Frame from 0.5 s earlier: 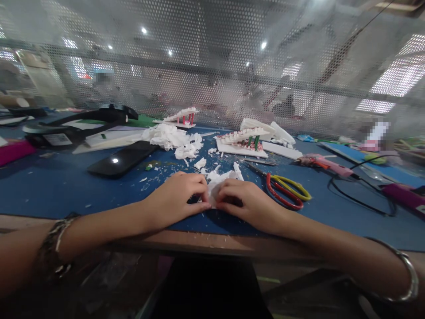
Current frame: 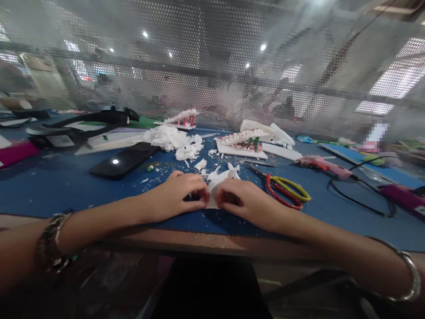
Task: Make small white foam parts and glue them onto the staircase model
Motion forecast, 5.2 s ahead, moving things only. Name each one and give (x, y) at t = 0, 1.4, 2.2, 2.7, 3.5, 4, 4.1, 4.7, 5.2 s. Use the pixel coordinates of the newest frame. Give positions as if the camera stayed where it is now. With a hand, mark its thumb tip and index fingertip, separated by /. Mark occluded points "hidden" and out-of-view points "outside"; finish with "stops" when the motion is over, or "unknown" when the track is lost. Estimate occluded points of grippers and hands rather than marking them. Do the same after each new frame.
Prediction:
thin white foam sheet strip: (216, 184) (236, 175) (243, 172) (247, 173) (247, 176) (243, 170) (242, 169) (246, 173) (245, 168)
left hand: (205, 204)/(206, 205) (232, 151)/(233, 155) (236, 153)/(236, 158) (237, 156)/(237, 159) (239, 152)/(238, 153) (232, 146)/(230, 147) (231, 146)/(229, 148) (236, 152)/(234, 155) (239, 156)/(237, 158)
right hand: (221, 204)/(218, 207) (234, 156)/(230, 155) (241, 156)/(235, 157) (239, 155)/(242, 157) (245, 149)/(246, 147) (253, 143)/(245, 147) (258, 138)/(247, 146) (241, 157)/(235, 153) (242, 153)/(241, 157)

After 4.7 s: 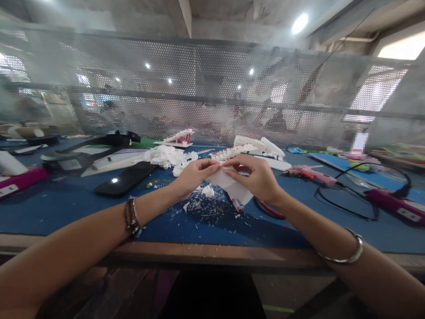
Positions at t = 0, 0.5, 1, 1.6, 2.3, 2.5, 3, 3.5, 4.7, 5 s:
right hand: (226, 171)/(221, 168) (227, 168)/(227, 171) (226, 168)/(229, 173) (227, 166)/(228, 168) (226, 167)/(227, 171) (227, 166)/(228, 169) (227, 168)/(228, 171) (229, 167)/(228, 166) (228, 172)/(221, 172) (232, 174)/(221, 178)

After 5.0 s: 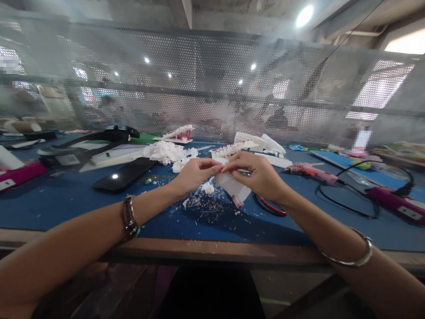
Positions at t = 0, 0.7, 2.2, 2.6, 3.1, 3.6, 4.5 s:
thin white foam sheet strip: (233, 186) (231, 186) (230, 180) (233, 177) (230, 181) stops
right hand: (232, 171)/(221, 175) (226, 171)/(221, 168) (226, 168)/(231, 171) (229, 163)/(231, 165) (227, 166)/(230, 168) (229, 164)/(232, 166) (229, 165)/(232, 162)

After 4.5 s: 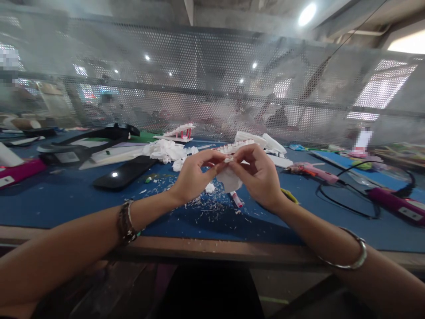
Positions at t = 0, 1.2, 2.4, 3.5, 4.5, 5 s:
left hand: (226, 165)/(229, 162) (227, 165)/(226, 169) (226, 169)/(228, 174) (227, 173)/(226, 176) (228, 168)/(230, 168) (229, 166)/(225, 164)
right hand: (230, 164)/(234, 161) (227, 171)/(222, 166) (230, 169)/(225, 169) (229, 170)/(231, 172) (230, 164)/(234, 166) (230, 163)/(234, 167)

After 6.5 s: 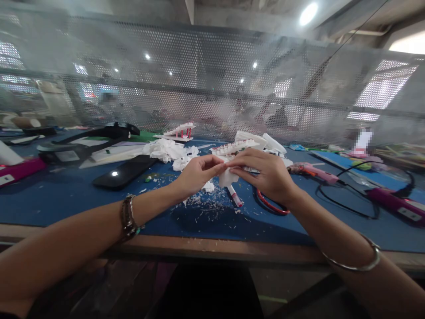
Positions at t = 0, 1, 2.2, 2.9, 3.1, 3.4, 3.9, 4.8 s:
thin white foam sheet strip: (228, 176) (225, 170) (226, 172) (224, 177) (224, 176) (226, 174) (224, 174) (222, 161)
left hand: (229, 166)/(226, 170) (230, 167)/(230, 163) (228, 166)/(231, 169) (228, 168)/(230, 176) (228, 166)/(231, 174) (230, 167)/(232, 172) (229, 168)/(229, 171) (213, 158)/(209, 152)
right hand: (233, 169)/(225, 170) (231, 164)/(233, 166) (230, 167)/(233, 164) (232, 170)/(226, 172) (230, 168)/(228, 170) (236, 166)/(229, 168) (231, 168)/(226, 169) (243, 160)/(236, 161)

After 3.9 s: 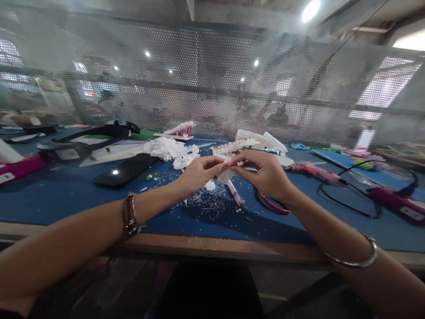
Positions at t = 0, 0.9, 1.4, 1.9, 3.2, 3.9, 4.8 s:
thin white foam sheet strip: (225, 173) (223, 160) (219, 151) (214, 166) (206, 206) (205, 204) (190, 209)
left hand: (230, 166)/(230, 170) (214, 157)/(210, 151) (198, 137)/(201, 124) (207, 136)/(208, 124) (182, 211)/(182, 217) unknown
right hand: (232, 167)/(227, 168) (245, 158)/(237, 159) (248, 161)/(242, 163) (227, 168)/(216, 162) (229, 210)/(233, 217) (215, 205)/(207, 198) (192, 216)/(195, 221)

